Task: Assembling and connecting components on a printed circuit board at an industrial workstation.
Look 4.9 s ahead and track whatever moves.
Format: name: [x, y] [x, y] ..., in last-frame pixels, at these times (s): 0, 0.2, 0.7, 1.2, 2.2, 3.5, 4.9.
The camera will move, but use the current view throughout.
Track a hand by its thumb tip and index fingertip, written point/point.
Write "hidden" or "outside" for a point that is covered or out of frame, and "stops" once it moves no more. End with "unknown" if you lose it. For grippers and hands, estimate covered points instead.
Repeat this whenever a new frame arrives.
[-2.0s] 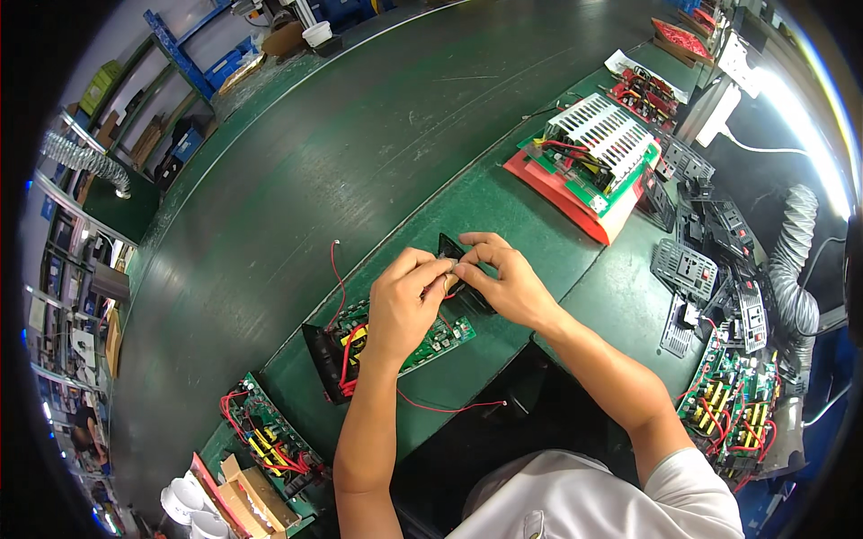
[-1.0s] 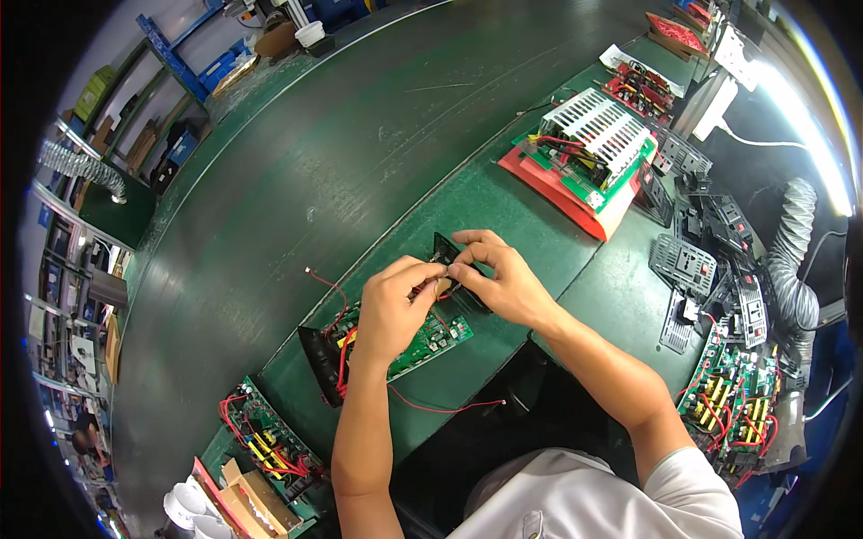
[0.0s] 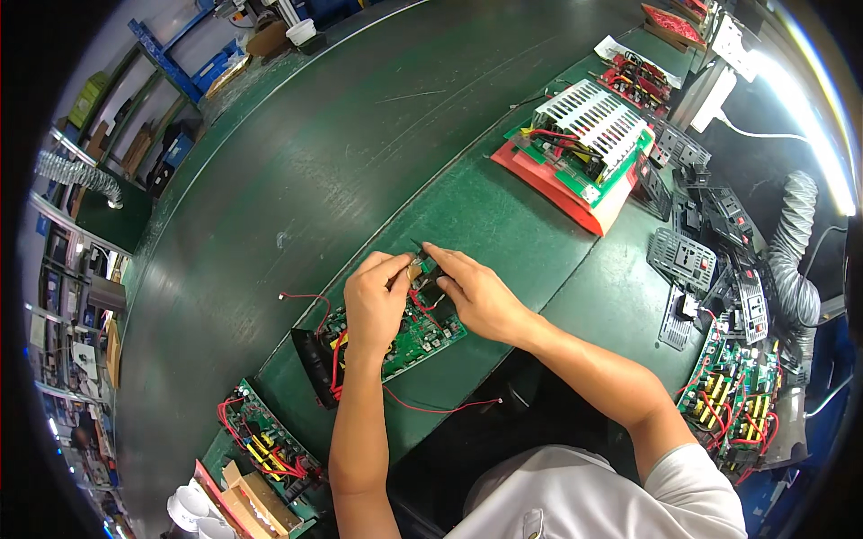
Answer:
green circuit board with red wires and black end panels: [386, 337] [387, 336] [384, 336] [375, 344] [375, 344] [379, 338] [387, 310]
left hand: [403, 271]/[406, 256] [404, 272]/[407, 256] [409, 270]/[411, 259] [324, 308]/[302, 280] [291, 295]/[294, 269] [325, 339]/[302, 311] [244, 319]/[254, 295]
right hand: [442, 282]/[427, 244] [444, 279]/[429, 241] [438, 288]/[426, 247] [453, 277]/[448, 237] [395, 437]/[390, 431] [460, 312]/[453, 275] [507, 346]/[495, 339]

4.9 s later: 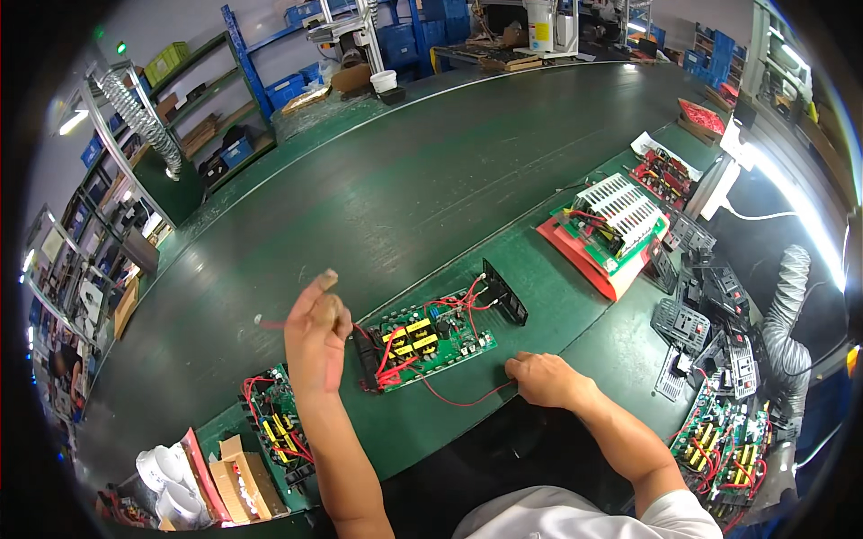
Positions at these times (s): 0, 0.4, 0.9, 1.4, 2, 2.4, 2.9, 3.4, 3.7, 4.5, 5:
left hand: [330, 296]/[340, 282] [373, 313]/[395, 316] [441, 346]/[436, 324] [447, 343]/[444, 323] [447, 346]/[443, 325] [475, 370]/[476, 359] [454, 336]/[452, 328] [454, 341]/[454, 334] [454, 343]/[454, 335] [478, 343]/[470, 323] [469, 359]/[461, 326]
right hand: [525, 382]/[516, 375] [487, 430]/[483, 434] [466, 318]/[466, 313] [461, 323]/[462, 317] [456, 338]/[455, 335] [480, 314]/[481, 310] [487, 326]/[489, 319] [491, 338]/[492, 336] [489, 339]/[490, 335] [494, 318]/[494, 322] [481, 350]/[484, 346]

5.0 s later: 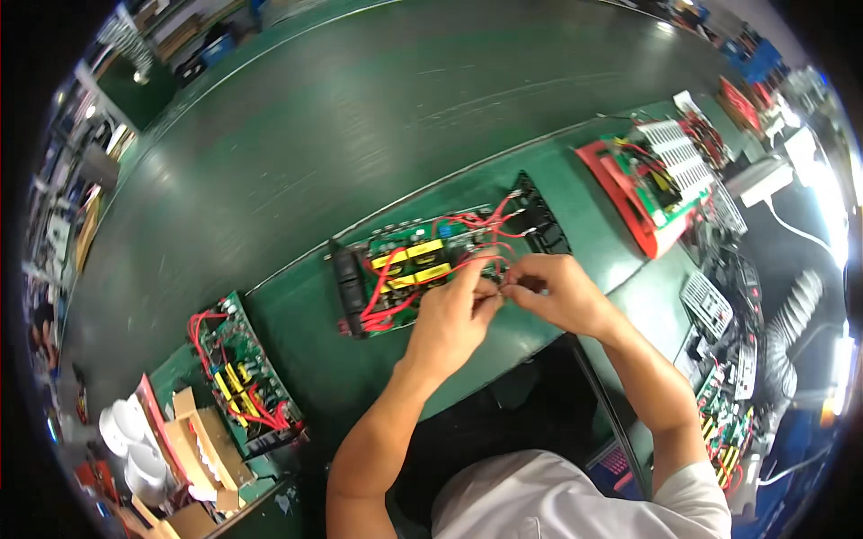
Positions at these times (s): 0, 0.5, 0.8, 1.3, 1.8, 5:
left hand: [492, 300]/[491, 257] [461, 266]/[451, 254] [457, 262]/[446, 250] stops

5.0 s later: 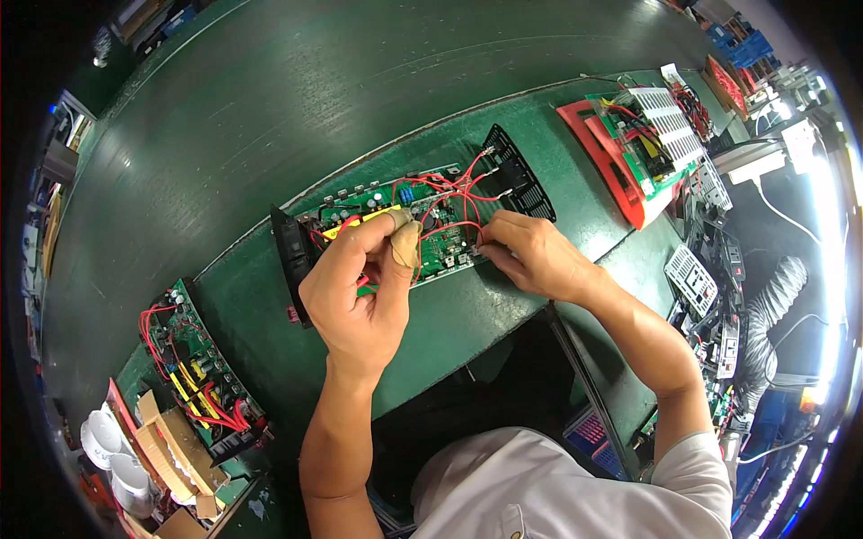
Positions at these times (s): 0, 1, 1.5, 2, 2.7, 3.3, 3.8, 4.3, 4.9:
green circuit board with red wires and black end panels: [391, 232] [391, 232] [391, 232] [391, 232] [350, 201] [169, 221] [77, 352] stops
left hand: [411, 239]/[399, 218] [408, 234]/[397, 217] [409, 234]/[398, 218] [304, 261]/[243, 215] [278, 194]/[239, 146] [123, 220]/[108, 212] [268, 196]/[235, 157] [225, 419]/[178, 426] [212, 399]/[194, 397]
right hand: [485, 257]/[488, 245] [486, 256]/[490, 245] [486, 257]/[488, 246] [489, 259]/[486, 252] outside [686, 530]/outside [671, 320]/[675, 273] [676, 288]/[687, 234] [664, 292]/[680, 230]

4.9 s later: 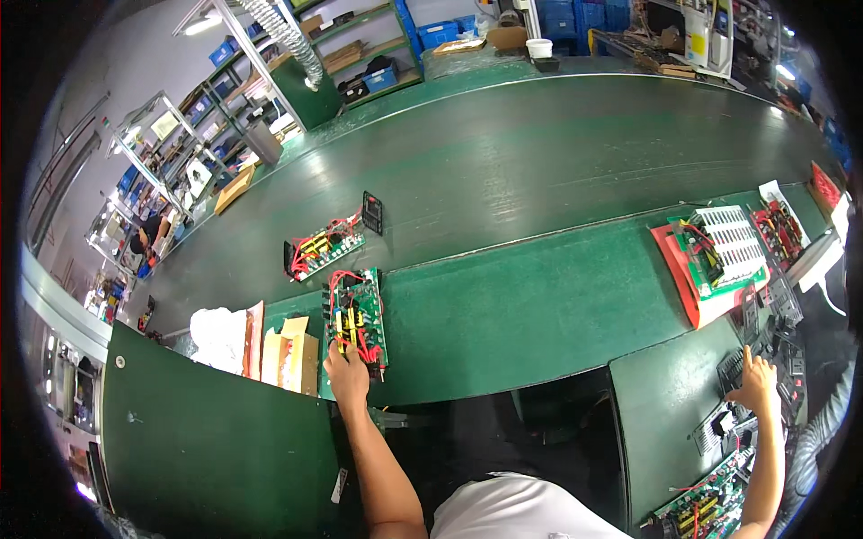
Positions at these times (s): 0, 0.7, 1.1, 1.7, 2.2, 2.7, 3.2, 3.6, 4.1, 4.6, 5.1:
green circuit board with red wires and black end panels: [355, 321] [375, 313] [518, 292] [511, 297] [511, 297] [512, 299] [507, 293] [514, 291] stops
left hand: [349, 347]/[332, 342] [345, 352]/[330, 331] [440, 298]/[448, 272] [444, 301]/[450, 280] [446, 297]/[452, 268] [489, 306]/[494, 274] [456, 277]/[459, 257] [459, 271]/[461, 256] [473, 260]/[481, 246] [467, 255]/[469, 239] [465, 249]/[464, 254]
right hand: [727, 406]/[753, 346] [685, 392]/[694, 326] [608, 272]/[595, 274] [574, 312]/[583, 308] [592, 302]/[600, 290] [600, 304]/[620, 281] [526, 325]/[535, 313] [533, 339]/[530, 335] [530, 352]/[530, 337] [542, 345]/[540, 327] [549, 331]/[539, 313]

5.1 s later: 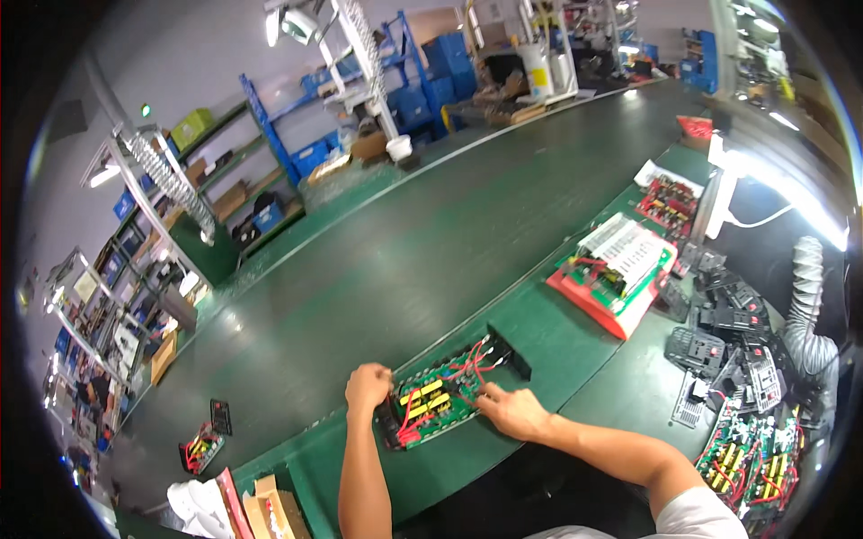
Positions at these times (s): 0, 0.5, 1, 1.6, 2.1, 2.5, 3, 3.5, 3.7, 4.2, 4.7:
left hand: [386, 373]/[387, 376] [357, 362]/[355, 353] [347, 368]/[343, 353] [385, 374]/[371, 364] [391, 364]/[385, 344] [436, 364]/[429, 346] [419, 372]/[419, 357] [470, 383]/[468, 370] [469, 384]/[469, 372] [478, 389]/[472, 368] [476, 390]/[473, 368]
right hand: [491, 413]/[474, 402] [482, 419]/[475, 409] [484, 421]/[485, 412] [494, 422]/[496, 416] [492, 421]/[496, 412] [488, 413]/[487, 397] [488, 401]/[490, 405] [478, 372]/[473, 370] [484, 372]/[479, 370] [483, 384]/[482, 381] [487, 375]/[486, 379]

